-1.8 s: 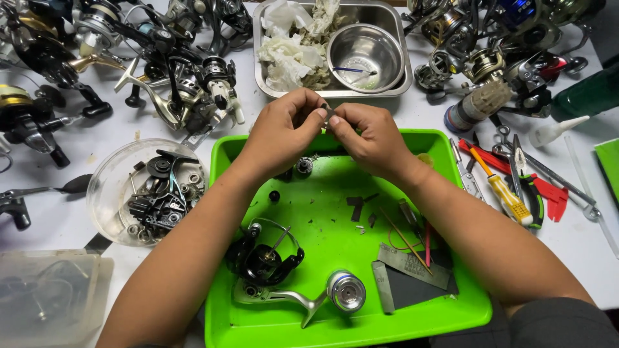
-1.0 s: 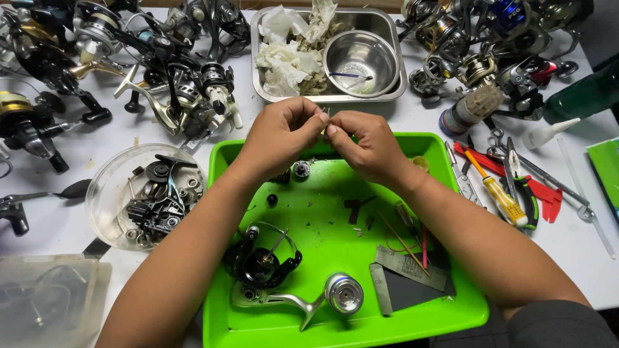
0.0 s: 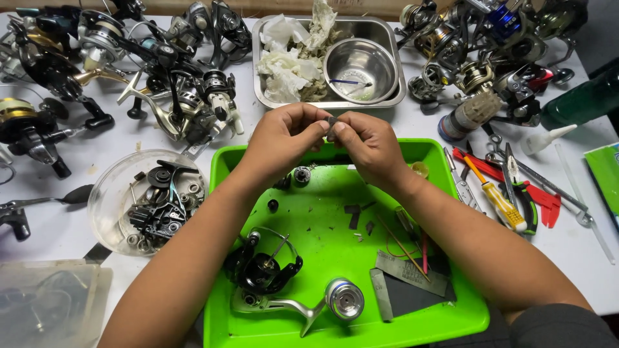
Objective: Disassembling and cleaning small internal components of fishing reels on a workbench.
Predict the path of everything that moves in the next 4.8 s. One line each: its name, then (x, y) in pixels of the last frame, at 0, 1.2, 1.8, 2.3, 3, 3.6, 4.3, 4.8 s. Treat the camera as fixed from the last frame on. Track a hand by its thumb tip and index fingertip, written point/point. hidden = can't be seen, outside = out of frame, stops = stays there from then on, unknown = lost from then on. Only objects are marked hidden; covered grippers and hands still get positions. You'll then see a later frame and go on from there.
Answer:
right hand: (338, 119)/(335, 141) (343, 114)/(336, 128) (335, 122)/(337, 143) (336, 122)/(341, 145) (335, 122)/(339, 143) (335, 121)/(336, 141) (334, 126)/(337, 144) (333, 126)/(336, 147)

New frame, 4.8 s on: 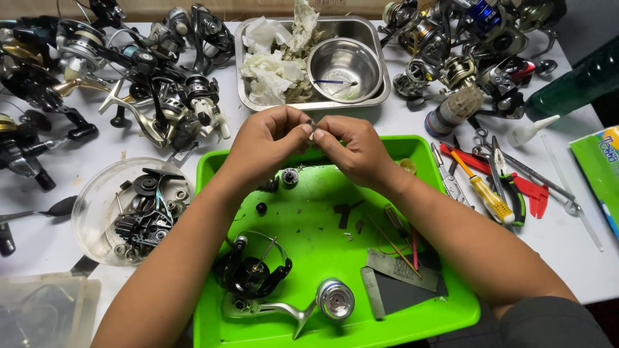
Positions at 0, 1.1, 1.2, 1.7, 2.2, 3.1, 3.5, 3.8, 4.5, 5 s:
flat metal washer: (312, 129) (315, 121) (313, 123) (311, 127) (311, 129) (324, 103) (361, 97) (361, 134) (288, 131) (236, 90)
small gray sandpaper scrap: (310, 123) hidden hidden hidden (307, 117) (293, 101) (339, 181) (331, 207) stops
left hand: (309, 129)/(315, 129) (307, 124)/(312, 123) (306, 125)/(311, 124) (304, 127)/(309, 126) (304, 123)/(311, 127) (289, 106)/(294, 101) (342, 182)/(349, 180) (330, 185)/(348, 178) (284, 129)/(294, 124) (228, 85)/(238, 85)
right hand: (315, 127)/(319, 147) (319, 120)/(320, 141) (317, 123)/(320, 141) (314, 126)/(317, 145) (315, 126)/(318, 146) (330, 106)/(324, 123) (360, 103)/(379, 99) (364, 138)/(363, 123) (301, 134)/(284, 121) (284, 44)/(288, 46)

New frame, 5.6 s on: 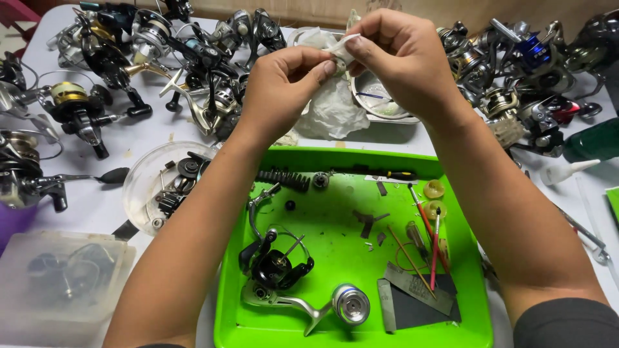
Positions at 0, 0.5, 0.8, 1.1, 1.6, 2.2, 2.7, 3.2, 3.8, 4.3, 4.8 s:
flat metal washer: hidden hidden hidden hidden (345, 116) hidden hidden (340, 115) (302, 91) (310, 100) (337, 127)
crumpled white tissue: (334, 95) (344, 125) (340, 136) (335, 145) (337, 153) (322, 158) (323, 160) (327, 151) (333, 100) (304, 68) (305, 93)
left hand: (333, 69)/(335, 59) (343, 93)/(344, 68) (346, 106)/(346, 91) (335, 109)/(339, 97) (336, 131)/(340, 110) (333, 122)/(335, 114) (336, 130)/(342, 116) (324, 118)/(331, 109) (295, 94)/(293, 95) (308, 101)/(305, 91) (328, 131)/(336, 122)
right hand: (347, 42)/(347, 42) (347, 95)/(345, 84) (346, 108)/(344, 100) (342, 113)/(335, 109) (349, 113)/(344, 117) (341, 123)/(340, 125) (343, 120)/(341, 126) (351, 115)/(340, 116) (355, 86)/(353, 92) (336, 54)/(345, 65) (342, 137)/(342, 130)

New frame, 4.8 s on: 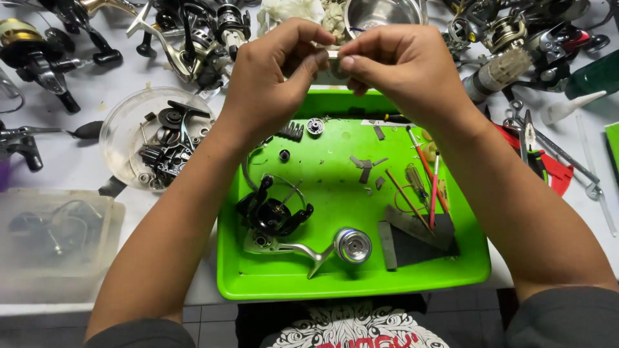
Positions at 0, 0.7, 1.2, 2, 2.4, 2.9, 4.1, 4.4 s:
flat metal washer: (333, 53) (341, 188) (336, 185) (352, 126) (363, 117) (366, 114) (336, 121) (336, 121)
round reel clutch bearing: (315, 127) (315, 127) (316, 126) (324, 107) (331, 112) (327, 111) (331, 117) (332, 117)
left hand: (323, 58)/(332, 44) (304, 137)/(309, 109) (310, 139)/(312, 112) (319, 122)/(327, 98) (328, 130)/(337, 103) (327, 129)/(331, 95) (336, 136)/(340, 98) (339, 135)/(342, 96)
right hand: (339, 65)/(338, 58) (345, 185)/(334, 182) (341, 181)/(330, 176) (360, 127)/(356, 116) (369, 121)/(366, 103) (371, 120)/(367, 101) (346, 124)/(344, 108) (346, 122)/(345, 109)

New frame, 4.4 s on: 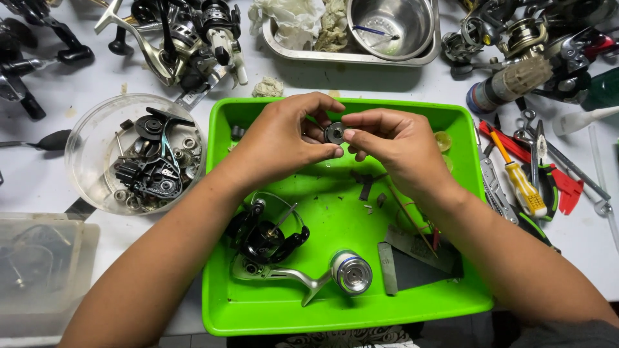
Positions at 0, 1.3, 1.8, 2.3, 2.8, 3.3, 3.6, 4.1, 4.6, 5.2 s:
flat metal washer: (336, 133) (344, 135) (342, 134) (338, 149) (340, 141) (338, 134) (338, 135) (341, 142) stops
round reel clutch bearing: (332, 132) (342, 134) (341, 134) (338, 148) (339, 141) (337, 134) (338, 135) (341, 142) stops
thin wooden skewer: (413, 222) (413, 222) (413, 222) (413, 222) (419, 202) (510, 148) (481, 86) (431, 111) (415, 121) (414, 124)
left hand: (338, 152)/(342, 108) (342, 142)/(351, 118) (338, 148)/(346, 124) (335, 157)/(347, 138) (335, 148)/(350, 129) (337, 156)/(351, 123) (338, 156)/(351, 122) (340, 161)/(348, 130) stops
right hand: (346, 136)/(345, 120) (353, 134)/(355, 123) (381, 130)/(381, 105) (419, 234)/(437, 236) (436, 216)/(438, 216) (443, 180)/(457, 174) (411, 103)/(432, 86) (376, 128)/(395, 113) (362, 136)/(378, 124) (361, 137)/(374, 125)

